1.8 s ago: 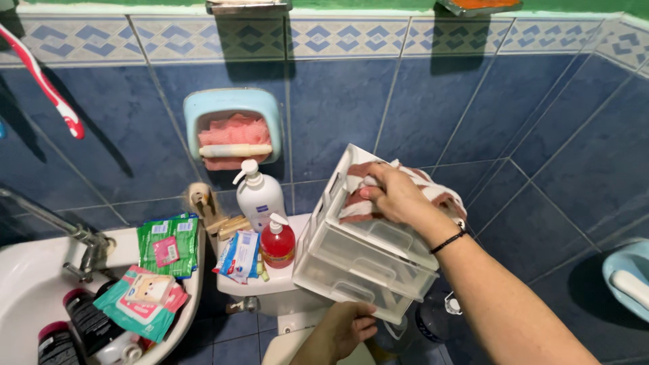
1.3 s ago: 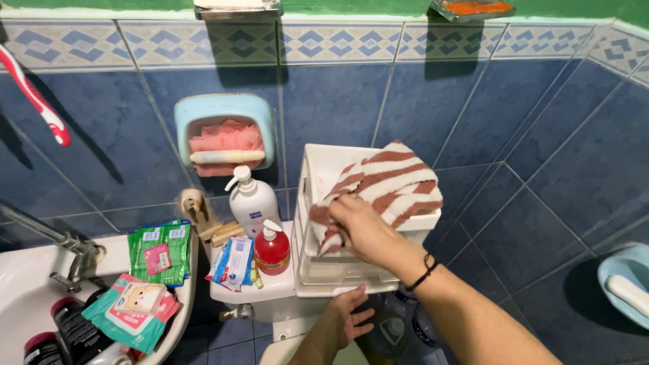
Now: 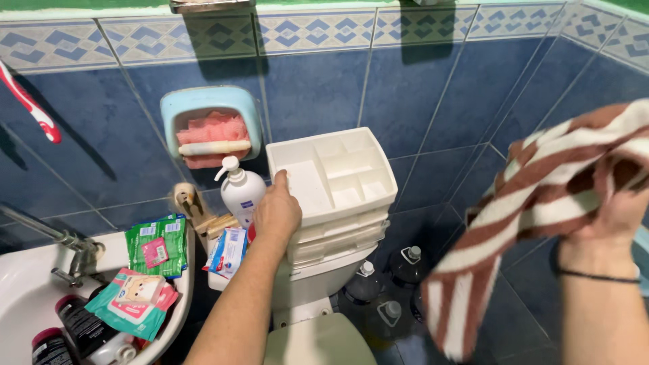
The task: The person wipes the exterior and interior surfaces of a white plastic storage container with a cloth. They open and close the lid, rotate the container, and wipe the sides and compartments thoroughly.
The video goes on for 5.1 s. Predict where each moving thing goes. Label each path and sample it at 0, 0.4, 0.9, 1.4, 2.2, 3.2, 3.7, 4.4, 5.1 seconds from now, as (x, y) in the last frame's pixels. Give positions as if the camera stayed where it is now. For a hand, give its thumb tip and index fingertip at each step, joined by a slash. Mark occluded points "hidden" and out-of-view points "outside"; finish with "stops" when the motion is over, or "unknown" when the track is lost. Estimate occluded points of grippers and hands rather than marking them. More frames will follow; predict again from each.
brown and white striped cloth: (527, 203) (466, 263) (418, 343) (420, 346) (340, 316) (410, 238) (408, 260) (415, 258) (416, 258)
clear plastic drawer: (339, 225) (339, 224) (339, 224) (339, 224) (339, 224) (336, 224) (343, 237) (349, 248) (349, 252)
left hand: (288, 196)/(283, 170) (296, 206)/(287, 187) (326, 250)/(321, 252) (357, 286)/(362, 279) (309, 265)/(343, 264) (351, 219)/(349, 221) (347, 238)/(356, 247) (361, 260)/(368, 266) (341, 264)/(339, 270)
right hand: (639, 147)/(602, 142) (515, 254)/(491, 237) (493, 324)/(469, 305) (463, 313)/(427, 298) (359, 337)/(353, 310) (391, 208)/(386, 190) (387, 201)/(378, 194) (391, 203)/(382, 192) (380, 206)/(366, 199)

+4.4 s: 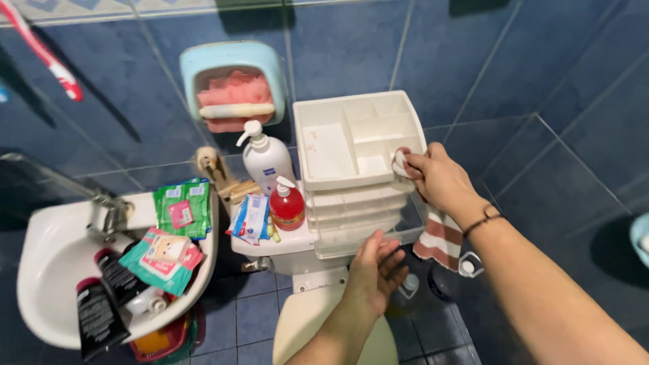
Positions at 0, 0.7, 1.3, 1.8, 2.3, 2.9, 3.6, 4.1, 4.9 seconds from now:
brown and white striped cloth: (436, 233) (437, 234) (469, 251) (339, 227) (339, 230) (342, 227) (461, 255) (434, 205) (438, 207)
clear plastic drawer: (365, 221) (365, 224) (374, 225) (378, 220) (379, 222) (376, 219) (372, 218) (362, 216) (364, 216)
left hand: (378, 234)/(385, 240) (357, 237)/(354, 241) (378, 282)/(367, 275) (362, 262)/(371, 255) (360, 265)/(363, 254) (360, 258)/(362, 254) (360, 250)/(364, 247) (363, 249)/(365, 245) (363, 245)/(366, 245)
right hand: (413, 174)/(403, 162) (400, 177)/(385, 169) (504, 216)/(495, 211) (354, 221)/(352, 202) (350, 228)/(345, 215) (352, 219)/(340, 215) (449, 222)/(434, 209) (353, 205)/(345, 197) (358, 221)/(345, 210)

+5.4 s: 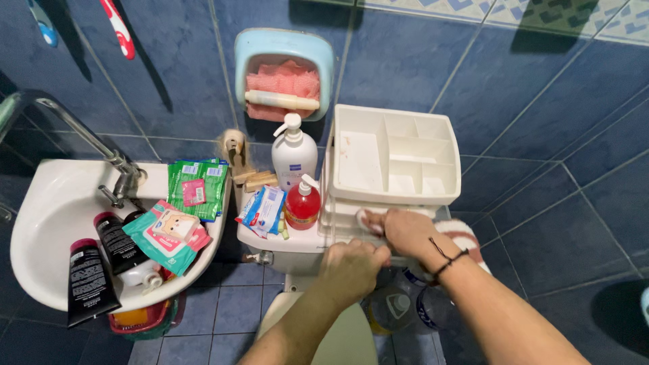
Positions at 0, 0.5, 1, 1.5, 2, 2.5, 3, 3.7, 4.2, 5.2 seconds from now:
brown and white striped cloth: (460, 240) (462, 242) (460, 243) (437, 260) (458, 256) (460, 270) (462, 263) (461, 310) (477, 319) (421, 294)
clear plastic drawer: (383, 235) (382, 237) (385, 235) (386, 249) (390, 251) (393, 250) (392, 251) (390, 250) (394, 247) (382, 249)
left hand: (377, 265)/(381, 265) (385, 262)/(380, 262) (388, 263)/(380, 264) (390, 289)/(387, 286) (378, 295)/(381, 291) (378, 295)/(381, 292) (382, 292)/(384, 291) (384, 291)/(386, 288) (389, 289)/(387, 289) (334, 227)/(328, 220)
right hand: (372, 229)/(362, 221) (369, 225)/(367, 221) (378, 251)/(368, 236) (417, 216)/(393, 203) (375, 232)/(360, 212) (380, 233)/(367, 211) (411, 230)/(417, 221) (436, 280)/(430, 280) (488, 267)/(462, 250) (386, 240)/(383, 210)

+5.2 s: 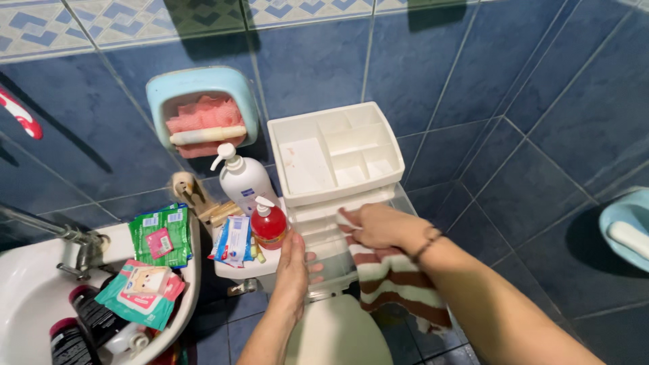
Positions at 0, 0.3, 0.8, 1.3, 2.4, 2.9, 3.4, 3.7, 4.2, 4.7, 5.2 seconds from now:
brown and white striped cloth: (393, 276) (353, 279) (372, 298) (438, 293) (428, 303) (416, 302) (399, 280) (407, 279) (411, 266) (406, 248) (400, 236)
clear plastic drawer: (350, 243) (357, 241) (353, 241) (350, 242) (349, 242) (352, 241) (351, 240) (350, 240) (353, 231) (346, 215) (341, 206)
left hand: (297, 237)/(294, 230) (296, 238)/(296, 228) (295, 234)/(294, 226) (296, 236)/(296, 228) (296, 231)/(297, 225) (295, 237)/(294, 231) (314, 232)/(290, 221) (310, 244)/(290, 225) (314, 218)/(264, 200) (307, 234)/(303, 192) (294, 215)/(306, 192)
right hand: (347, 234)/(341, 206) (313, 237)/(302, 206) (315, 284)/(311, 266) (404, 257)/(407, 256) (396, 271)/(400, 267) (392, 271)/(385, 260) (387, 258)/(377, 232) (399, 235)/(403, 213) (410, 250)/(421, 223) (393, 210)/(406, 200) (386, 194)/(400, 185)

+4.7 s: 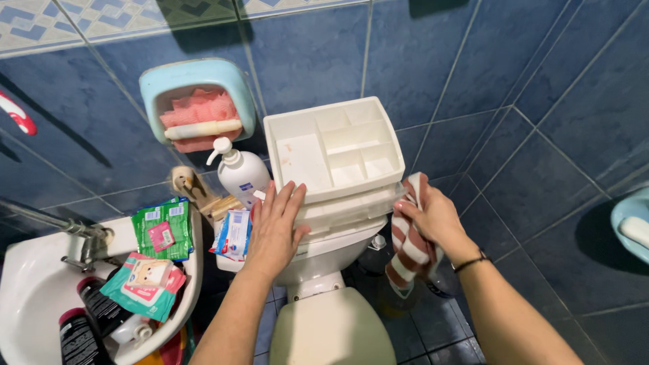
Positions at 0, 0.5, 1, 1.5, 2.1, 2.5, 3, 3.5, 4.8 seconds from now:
brown and white striped cloth: (410, 243) (403, 231) (395, 260) (351, 272) (373, 265) (395, 274) (453, 223) (399, 246) (444, 210)
clear plastic drawer: (345, 223) (345, 223) (345, 223) (343, 217) (341, 220) (344, 227) (341, 231) (342, 229) (357, 239)
left hand: (307, 230)/(302, 187) (293, 210)/(305, 187) (310, 229)/(316, 200) (336, 226)/(336, 219) (344, 230)/(340, 225) (334, 234)/(347, 242) (332, 231)/(349, 243) (336, 228)/(352, 239) (368, 266)/(370, 274)
right hand: (396, 204)/(410, 194) (388, 188)/(404, 178) (394, 219)/(399, 212) (355, 247)/(360, 236) (382, 236)/(389, 230) (398, 246)/(401, 234) (376, 227)/(370, 224) (381, 232)/(376, 201) (453, 165)/(458, 157)

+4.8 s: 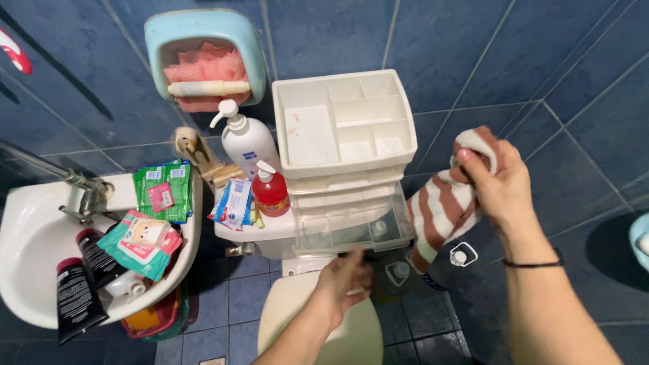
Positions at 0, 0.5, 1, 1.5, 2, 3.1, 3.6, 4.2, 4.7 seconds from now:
brown and white striped cloth: (446, 201) (415, 215) (412, 206) (413, 210) (415, 212) (410, 209) (416, 216) (405, 211) (395, 214)
clear plastic drawer: (351, 221) (343, 224) (338, 222) (338, 219) (342, 221) (346, 221) stops
left hand: (359, 250)/(360, 257) (325, 251)/(308, 249) (318, 242)/(304, 244) (320, 241)/(306, 242) (320, 245)/(305, 247) (320, 247)/(293, 225) (321, 259)/(296, 254) stops
right hand: (462, 154)/(470, 146) (355, 212)/(353, 207) (364, 217)/(346, 207) (372, 225)/(358, 220) (372, 223)/(359, 218) (344, 222)/(328, 230) (352, 213)/(343, 208) (328, 209)/(310, 196) (316, 211)/(299, 199)

